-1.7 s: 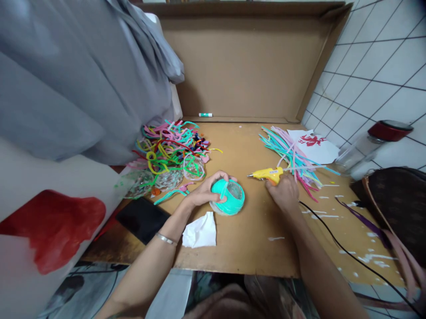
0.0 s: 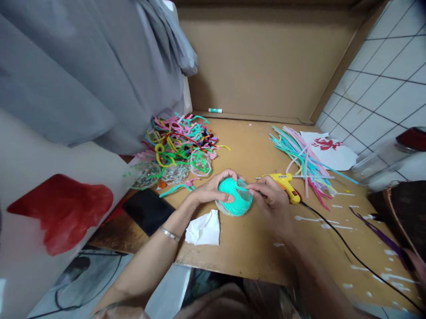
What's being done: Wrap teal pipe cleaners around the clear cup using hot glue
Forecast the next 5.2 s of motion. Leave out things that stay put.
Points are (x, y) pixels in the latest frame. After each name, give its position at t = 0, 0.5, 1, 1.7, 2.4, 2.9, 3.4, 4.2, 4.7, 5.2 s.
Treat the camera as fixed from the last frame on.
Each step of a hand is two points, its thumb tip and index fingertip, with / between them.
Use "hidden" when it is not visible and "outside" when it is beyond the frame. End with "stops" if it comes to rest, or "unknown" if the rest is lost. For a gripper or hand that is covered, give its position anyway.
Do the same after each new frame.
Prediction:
left hand: (234, 203)/(235, 182) (233, 203)/(235, 183) (233, 203)/(235, 183) (233, 204)/(235, 183) (237, 201)/(236, 183) (239, 200)/(238, 180) (237, 197)/(238, 181) (244, 213)/(241, 186) (245, 212)/(243, 183) (241, 208)/(244, 180)
right hand: (252, 189)/(244, 190) (252, 190)/(242, 189) (249, 194)/(239, 194) (248, 196)/(239, 195) (248, 197)/(239, 196) (249, 196)/(240, 196) stops

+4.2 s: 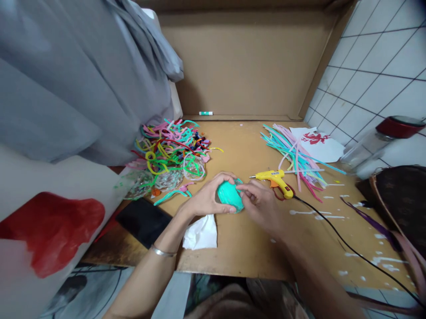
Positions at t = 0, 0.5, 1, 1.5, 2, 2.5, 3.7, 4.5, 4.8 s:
left hand: (238, 213)/(234, 186) (240, 212)/(236, 184) (236, 208)/(236, 180) (238, 210)/(235, 184) (236, 208)/(235, 183) (234, 206)/(232, 181) (232, 206)/(231, 181) (232, 202)/(228, 177) (230, 203)/(229, 178)
right hand: (243, 194)/(234, 192) (243, 193)/(235, 190) (242, 193)/(234, 190) (241, 193)/(233, 189) (240, 193)/(236, 187) (241, 192)/(237, 185) (238, 190)/(234, 196) (239, 191)/(236, 185) (231, 186)/(231, 184)

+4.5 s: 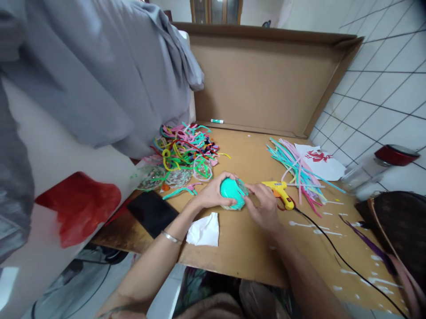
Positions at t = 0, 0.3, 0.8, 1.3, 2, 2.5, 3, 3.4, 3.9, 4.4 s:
yellow hot glue gun: (278, 188) (278, 188) (278, 188) (278, 188) (274, 185) (277, 176) (270, 178) stops
right hand: (245, 194)/(242, 189) (238, 189)/(238, 187) (235, 188)/(234, 186) (238, 185)/(236, 183) (270, 183)/(282, 184) (275, 184)/(282, 180) (266, 185)/(275, 180) stops

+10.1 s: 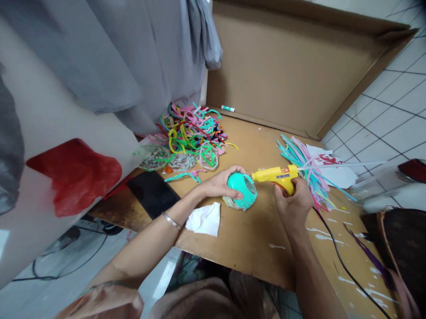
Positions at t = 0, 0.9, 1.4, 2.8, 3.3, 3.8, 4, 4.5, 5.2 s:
yellow hot glue gun: (280, 175) (281, 174) (281, 174) (284, 182) (290, 187) stops
right hand: (277, 184)/(285, 183) (278, 184)/(286, 184) (277, 184)/(286, 182) (279, 186)/(289, 186) (264, 191)/(264, 181) (260, 191)/(253, 187) (260, 191)/(252, 188) (258, 192)/(249, 191) (257, 194)/(248, 192)

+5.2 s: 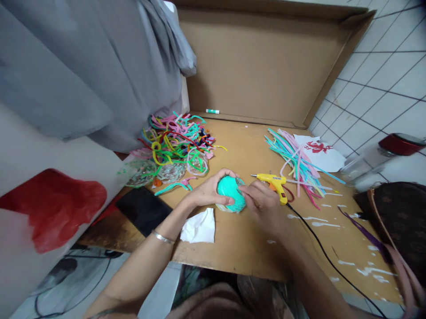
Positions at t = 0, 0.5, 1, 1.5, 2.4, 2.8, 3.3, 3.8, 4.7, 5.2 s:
left hand: (235, 205)/(234, 180) (234, 205)/(234, 180) (236, 203)/(236, 180) (235, 201)/(234, 177) (235, 200)/(236, 181) (234, 199)/(238, 183) (238, 204)/(238, 185) (242, 213)/(239, 183) (237, 207)/(237, 184) (238, 209)/(237, 184)
right hand: (246, 193)/(237, 192) (245, 193)/(236, 192) (245, 194)/(236, 192) (245, 193)/(237, 191) (245, 193)/(237, 191) (245, 193)/(237, 190) (245, 193)/(237, 192) (244, 193)/(237, 190) (237, 200)/(237, 189) (246, 190)/(239, 192)

